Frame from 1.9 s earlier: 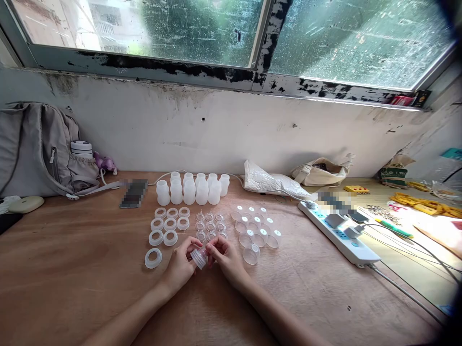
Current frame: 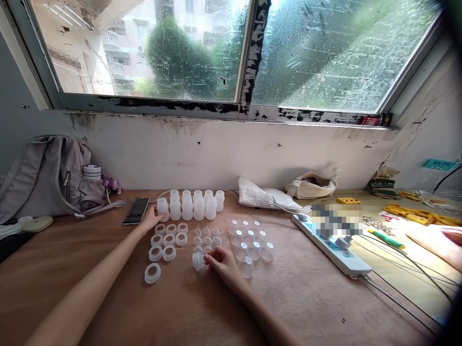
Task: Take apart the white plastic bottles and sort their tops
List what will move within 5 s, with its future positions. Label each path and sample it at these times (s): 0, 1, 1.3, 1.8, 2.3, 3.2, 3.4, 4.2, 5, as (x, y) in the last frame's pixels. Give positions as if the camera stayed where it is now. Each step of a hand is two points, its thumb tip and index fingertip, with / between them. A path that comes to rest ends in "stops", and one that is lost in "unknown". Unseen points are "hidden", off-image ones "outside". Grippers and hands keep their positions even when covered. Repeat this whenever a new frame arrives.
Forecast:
white screw ring with clear teat: (199, 260) (200, 254) (197, 258) (197, 264) (198, 265) (202, 271) (202, 268) (205, 256) (206, 237)
white plastic bottle: (163, 210) (175, 261) (174, 264) (174, 267) (175, 268) (180, 272) (180, 268) (195, 284) (190, 250)
left hand: (168, 213)/(161, 207) (173, 270)/(177, 253) (174, 272)/(178, 254) (175, 276)/(180, 259) (176, 277)/(181, 260) (182, 288)/(186, 257) (184, 281)/(181, 259) (196, 290)/(209, 289) (196, 262)/(192, 248)
right hand: (205, 255)/(209, 259) (211, 252)/(210, 251) (208, 257)/(207, 256) (208, 256)/(213, 271) (202, 269)/(200, 249) (200, 262)/(205, 275) (201, 266)/(199, 260) (200, 250)/(199, 253) (228, 249)/(229, 248)

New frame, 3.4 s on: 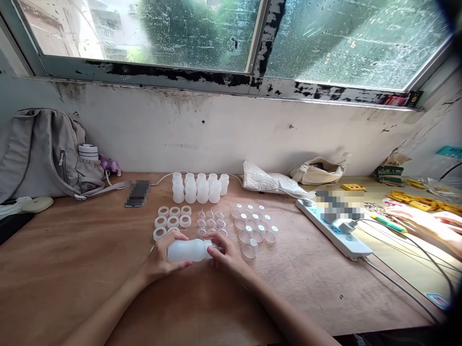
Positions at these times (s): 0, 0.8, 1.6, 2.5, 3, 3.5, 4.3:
white screw ring with clear teat: (208, 250) (211, 240) (212, 222) (193, 221) (200, 231) (200, 232) (199, 236)
white plastic bottle: (186, 251) (203, 266) (197, 234) (179, 227) (181, 236) (181, 237) (180, 241)
clear dome cap: (249, 249) (249, 249) (249, 249) (215, 226) (212, 230) (210, 232) (208, 236)
left hand: (190, 262)/(187, 241) (203, 271)/(216, 269) (203, 245)/(197, 231) (179, 235)/(177, 220) (184, 243)/(183, 230) (184, 244)/(183, 230) (183, 249)/(183, 234)
right hand: (207, 248)/(204, 242) (207, 234)/(206, 236) (235, 233)/(235, 231) (220, 219)/(219, 217) (217, 227)/(215, 224) (215, 230)/(213, 226) (213, 236)/(214, 236)

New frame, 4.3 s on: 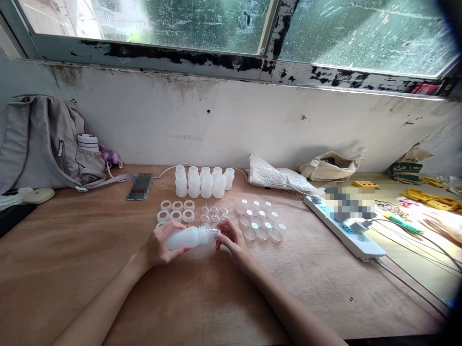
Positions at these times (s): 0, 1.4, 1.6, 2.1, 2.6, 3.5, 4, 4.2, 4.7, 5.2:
white screw ring with clear teat: (204, 235) (221, 250) (219, 258) (162, 173) (164, 174) stops
white plastic bottle: (183, 238) (200, 254) (195, 261) (164, 189) (168, 186) stops
clear dome cap: (213, 234) (231, 248) (232, 256) (161, 166) (163, 170) stops
white screw ring: (159, 248) (159, 248) (159, 248) (159, 248) (159, 248) (160, 249) (194, 232) (204, 229) (202, 234) (204, 238)
clear silicone teat: hidden hidden hidden (217, 230) (217, 230) (217, 230) (225, 228) (224, 229) (209, 234) (208, 237)
left hand: (186, 246)/(186, 230) (203, 256)/(206, 247) (198, 269)/(209, 255) (170, 191)/(166, 182) (174, 191)/(168, 182) (165, 256)/(164, 246) (198, 239)/(197, 225) (207, 235)/(204, 222) (203, 239)/(201, 226) (206, 245)/(204, 230)
right hand: (218, 234)/(219, 233) (226, 222)/(221, 237) (230, 220)/(223, 230) (222, 225)/(218, 236) (219, 227)/(216, 239) (225, 226)/(223, 222) (225, 225)/(226, 222) (222, 229)/(223, 223) (212, 239)/(204, 230) (210, 239)/(208, 229)

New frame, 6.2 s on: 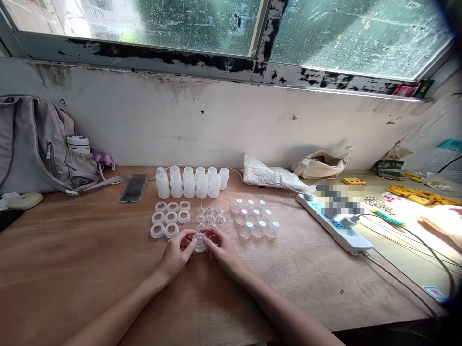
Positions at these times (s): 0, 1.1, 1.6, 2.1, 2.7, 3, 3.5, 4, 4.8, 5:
left hand: (198, 239)/(200, 236) (199, 239)/(198, 241) (199, 239)/(198, 243) (201, 241)/(196, 247) (199, 239)/(197, 240) (199, 241)/(196, 242) (199, 242)/(195, 244) (199, 239)/(197, 241) (198, 241)/(195, 245) (199, 241)/(195, 245)
right hand: (202, 238)/(200, 233) (202, 238)/(198, 237) (202, 239)/(196, 237) (200, 242)/(198, 244) (200, 240)/(197, 241) (200, 241)/(196, 242) (199, 241)/(196, 243) (200, 239)/(198, 240) (199, 241)/(199, 244) (199, 241)/(200, 244)

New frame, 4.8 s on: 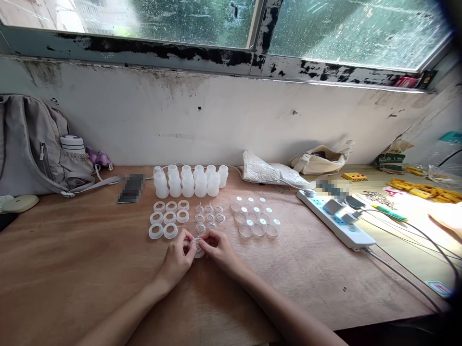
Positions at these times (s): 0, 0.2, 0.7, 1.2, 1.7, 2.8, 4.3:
white screw ring: (198, 248) (198, 248) (199, 249) (200, 244) (198, 243) (198, 246) (203, 231)
clear silicone teat: (198, 246) (198, 246) (199, 247) (200, 243) (199, 242) (199, 244) (209, 230)
left hand: (197, 241)/(194, 245) (198, 242)/(195, 245) (199, 245)/(195, 246) (199, 241)/(198, 241) (198, 240)/(196, 241) (196, 243)/(196, 243) (182, 212)/(183, 202)
right hand: (198, 241)/(199, 244) (198, 241)/(199, 244) (200, 242)/(200, 244) (202, 238)/(198, 237) (201, 239)/(197, 235) (204, 244)/(199, 242) (214, 224)/(215, 226)

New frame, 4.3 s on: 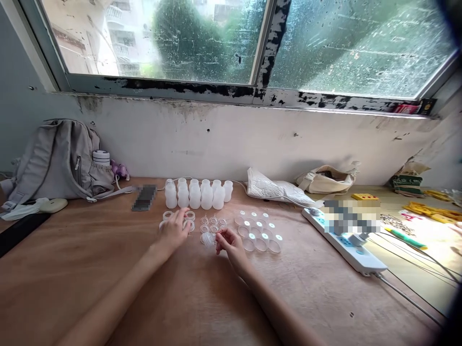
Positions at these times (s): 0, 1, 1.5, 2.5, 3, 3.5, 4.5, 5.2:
white screw ring: (207, 239) (216, 235) (216, 233) (211, 237) (210, 239) (213, 242) (211, 239) (210, 246)
clear silicone teat: (213, 239) (221, 236) (221, 233) (216, 236) (216, 237) (219, 238) (215, 234) (210, 238)
white plastic bottle: (183, 196) (198, 236) (200, 243) (194, 246) (193, 248) (196, 251) (197, 260) (199, 268)
left hand: (189, 221)/(190, 211) (196, 231)/(196, 228) (202, 248)/(194, 224) (197, 252)/(197, 236) (198, 253)/(198, 237) (203, 256)/(202, 244) (205, 255)/(207, 259) (205, 263)/(211, 266)
right hand: (217, 234)/(218, 236) (225, 228)/(225, 231) (226, 227)/(227, 229) (221, 232)/(221, 231) (220, 232)/(220, 234) (221, 232)/(226, 242) (213, 245)/(209, 233) unknown

